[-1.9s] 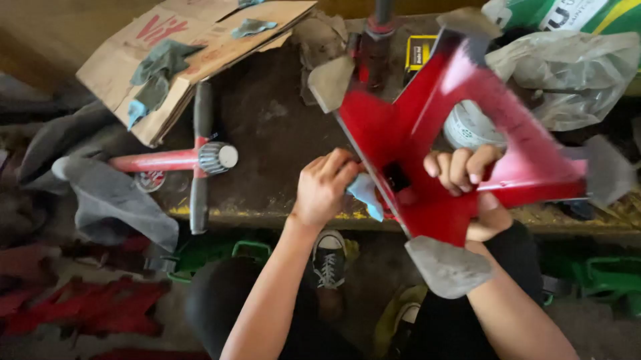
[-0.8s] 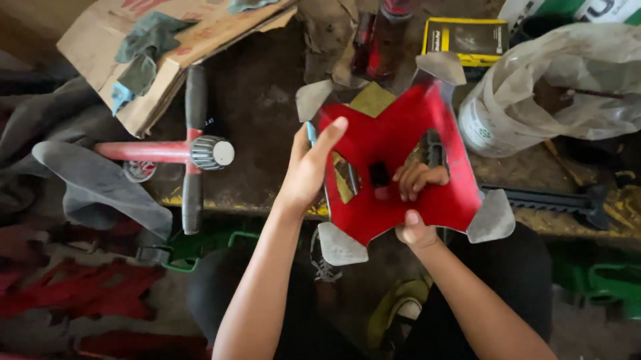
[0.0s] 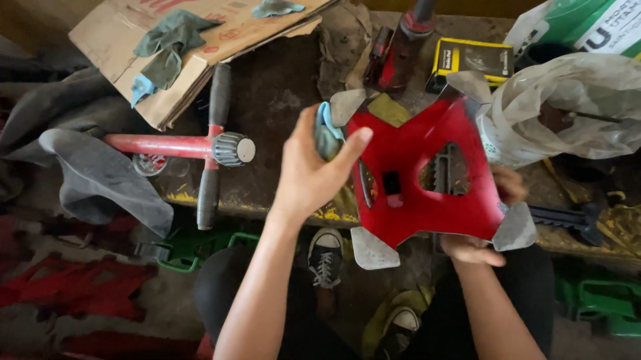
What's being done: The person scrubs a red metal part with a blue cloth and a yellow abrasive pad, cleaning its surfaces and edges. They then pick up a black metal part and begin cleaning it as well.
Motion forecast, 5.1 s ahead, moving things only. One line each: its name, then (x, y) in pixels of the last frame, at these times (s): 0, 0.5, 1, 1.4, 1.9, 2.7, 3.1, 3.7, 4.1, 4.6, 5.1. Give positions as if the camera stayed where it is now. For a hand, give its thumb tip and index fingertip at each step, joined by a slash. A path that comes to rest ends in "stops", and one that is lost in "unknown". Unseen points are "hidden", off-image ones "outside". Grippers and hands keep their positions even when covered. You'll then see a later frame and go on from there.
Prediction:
red metal jack stand base: (423, 170) (417, 177) (417, 177) (417, 177) (420, 187) (415, 178) (417, 181) (417, 191) (421, 178) stops
blue cloth with yellow pad: (327, 133) (324, 175) (392, 164) (379, 126) (369, 147) (413, 130) (409, 132) (374, 167) (369, 192) (379, 190) (384, 184)
left hand: (364, 132)/(340, 111) (266, 165)/(318, 146) (361, 187)/(355, 108) (340, 72)/(316, 54) (340, 104)/(336, 99) (355, 103)/(342, 93) (355, 106)/(344, 98) (333, 97)/(336, 98) (335, 97)/(342, 100) stops
right hand: (497, 264)/(486, 172) (469, 237)/(552, 209) (393, 163)/(380, 113) (386, 139)/(373, 111) (396, 155)/(387, 153) (434, 132)/(434, 130) (426, 139)/(432, 138) (381, 168)/(382, 152) (362, 205)/(361, 191) (387, 202)/(381, 185) (395, 181)/(388, 173)

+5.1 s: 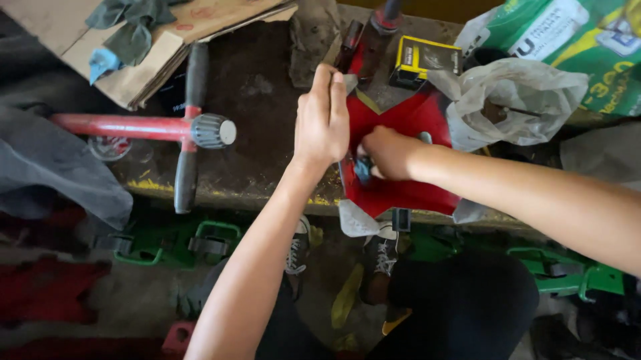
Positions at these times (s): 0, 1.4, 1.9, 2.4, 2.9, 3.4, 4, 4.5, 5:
red metal jack stand base: (401, 160) (391, 163) (398, 163) (397, 157) (394, 160) (395, 160) (398, 165) (417, 163) (408, 172)
blue cloth with yellow pad: (363, 168) (429, 104) (380, 150) (375, 177) (455, 64) (458, 78) (480, 90) (474, 98) (482, 238)
left hand: (337, 75)/(340, 79) (348, 80)/(340, 78) (354, 79)/(345, 75) (355, 80)/(346, 75) (356, 79)/(344, 75) (356, 78)/(347, 74) (381, 88)/(364, 74) (376, 87)/(360, 83) (382, 100)/(367, 81)
right hand: (373, 165)/(366, 158) (458, 141)/(458, 131) (399, 156)/(393, 147) (394, 186)/(379, 178) (446, 100)/(445, 78) (450, 85)/(451, 74) (466, 91)/(470, 86) (469, 115)/(469, 101) (482, 240)/(482, 221)

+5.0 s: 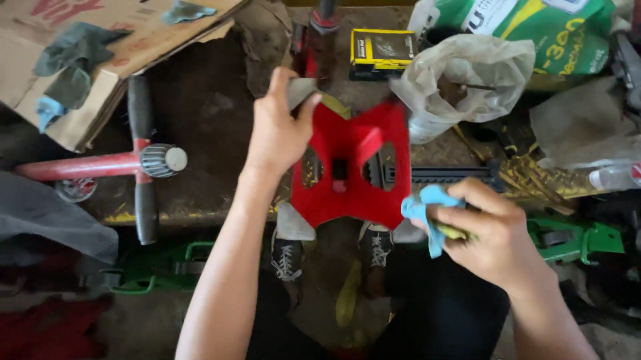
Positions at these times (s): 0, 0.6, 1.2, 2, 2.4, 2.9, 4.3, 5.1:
red metal jack stand base: (353, 162) (357, 170) (352, 182) (361, 167) (363, 165) (364, 159) (366, 170) (362, 162)
blue cloth with yellow pad: (434, 217) (337, 97) (302, 140) (364, 131) (347, 160) (342, 171) (320, 111) (365, 118)
left hand: (318, 94)/(298, 78) (317, 98)/(322, 85) (321, 99)/(315, 87) (319, 89)/(318, 79) (316, 90)/(315, 78) (316, 89)/(314, 77) (317, 95)/(317, 83) (316, 94)/(316, 84)
right hand: (435, 219)/(430, 200) (332, 116)/(339, 108) (303, 153)/(298, 142) (381, 142)/(365, 133) (360, 156)/(364, 156) (366, 177)/(362, 170) (339, 138)/(334, 134) (396, 131)/(394, 125)

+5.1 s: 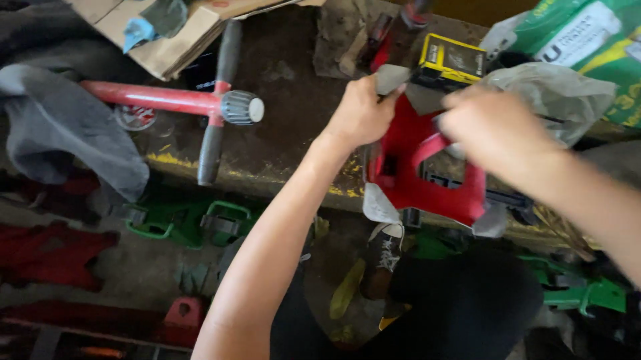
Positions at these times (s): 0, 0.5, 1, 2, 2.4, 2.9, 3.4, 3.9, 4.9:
red metal jack stand base: (426, 162) (425, 169) (434, 158) (434, 156) (435, 147) (433, 160) (431, 153) stops
blue cloth with yellow pad: (439, 122) (415, 112) (390, 161) (399, 174) (409, 197) (406, 152) (393, 169) (390, 178) (392, 171)
left hand: (401, 88)/(402, 79) (403, 87)/(399, 86) (413, 65)/(405, 87) (408, 68)/(395, 96) (403, 67)/(394, 92) (389, 65)/(390, 90) (386, 75)/(384, 78) (381, 100)/(389, 65) (391, 80)/(389, 77)
right hand: (467, 141)/(466, 135) (404, 114)/(406, 99) (393, 162)/(393, 151) (393, 185)/(385, 176) (390, 198)/(379, 185) (397, 151)/(392, 138) (411, 166)/(403, 167) (412, 187)/(393, 184) (402, 180)/(386, 171)

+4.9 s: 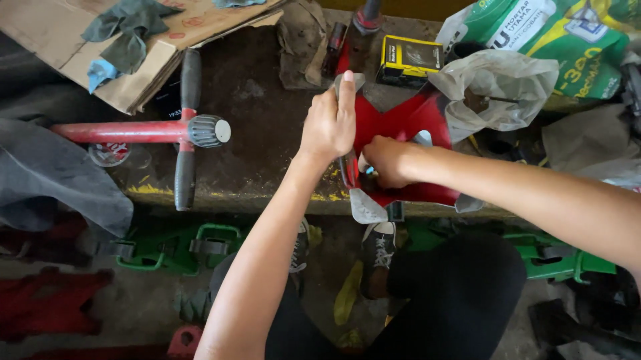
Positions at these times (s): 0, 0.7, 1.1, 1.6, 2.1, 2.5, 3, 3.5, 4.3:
red metal jack stand base: (403, 148) (404, 148) (397, 149) (396, 171) (387, 162) (361, 163) (351, 160) (312, 162) (298, 159)
blue cloth with yellow pad: (370, 173) hidden hidden (374, 125) (452, 125) (401, 143) (398, 149) (407, 150) (354, 155)
left hand: (349, 87)/(350, 83) (350, 86)/(353, 94) (344, 85)/(350, 94) (339, 84)/(347, 95) (336, 90)/(335, 110) (383, 112)/(369, 76) (325, 102)/(296, 71) (297, 101)/(284, 96) (278, 100)/(267, 96)
right hand: (380, 181)/(364, 175) (387, 180)/(378, 175) (426, 186)/(420, 186) (388, 140)/(366, 123) (485, 101)/(476, 104) (426, 105)/(403, 102) (411, 132)/(392, 115) (421, 131)/(407, 129) (357, 161)/(353, 140)

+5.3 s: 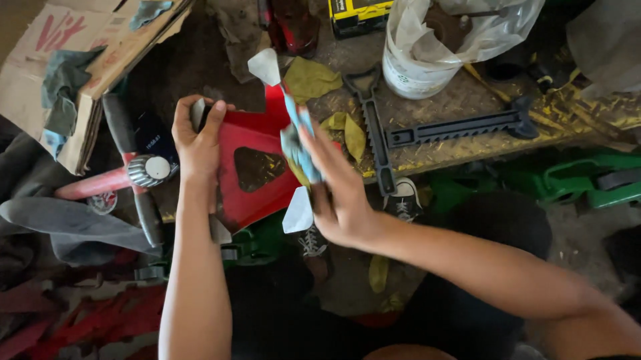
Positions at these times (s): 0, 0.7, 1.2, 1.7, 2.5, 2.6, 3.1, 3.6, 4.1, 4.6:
red metal jack stand base: (260, 162) (264, 158) (269, 158) (283, 150) (302, 151) (301, 147) (304, 151) (316, 148) (319, 115) (319, 116)
blue cloth with yellow pad: (301, 145) (327, 151) (343, 153) (364, 129) hidden hidden hidden hidden (369, 24) outside
left hand: (222, 103)/(212, 103) (223, 102)/(213, 102) (226, 101)/(214, 100) (226, 92)/(211, 84) (233, 85)/(213, 84) (234, 86)/(215, 87) (238, 85)/(221, 84) (250, 78)/(242, 78) (227, 111)/(217, 116) (242, 140)/(213, 125)
right hand: (313, 172)/(300, 128) (336, 172)/(325, 140) (348, 159)/(337, 141) (369, 148)/(359, 139) (352, 77)/(340, 72) (351, 95)/(341, 88) (359, 97)/(351, 89) (395, 67)/(390, 63) (376, 36)/(365, 20) outside

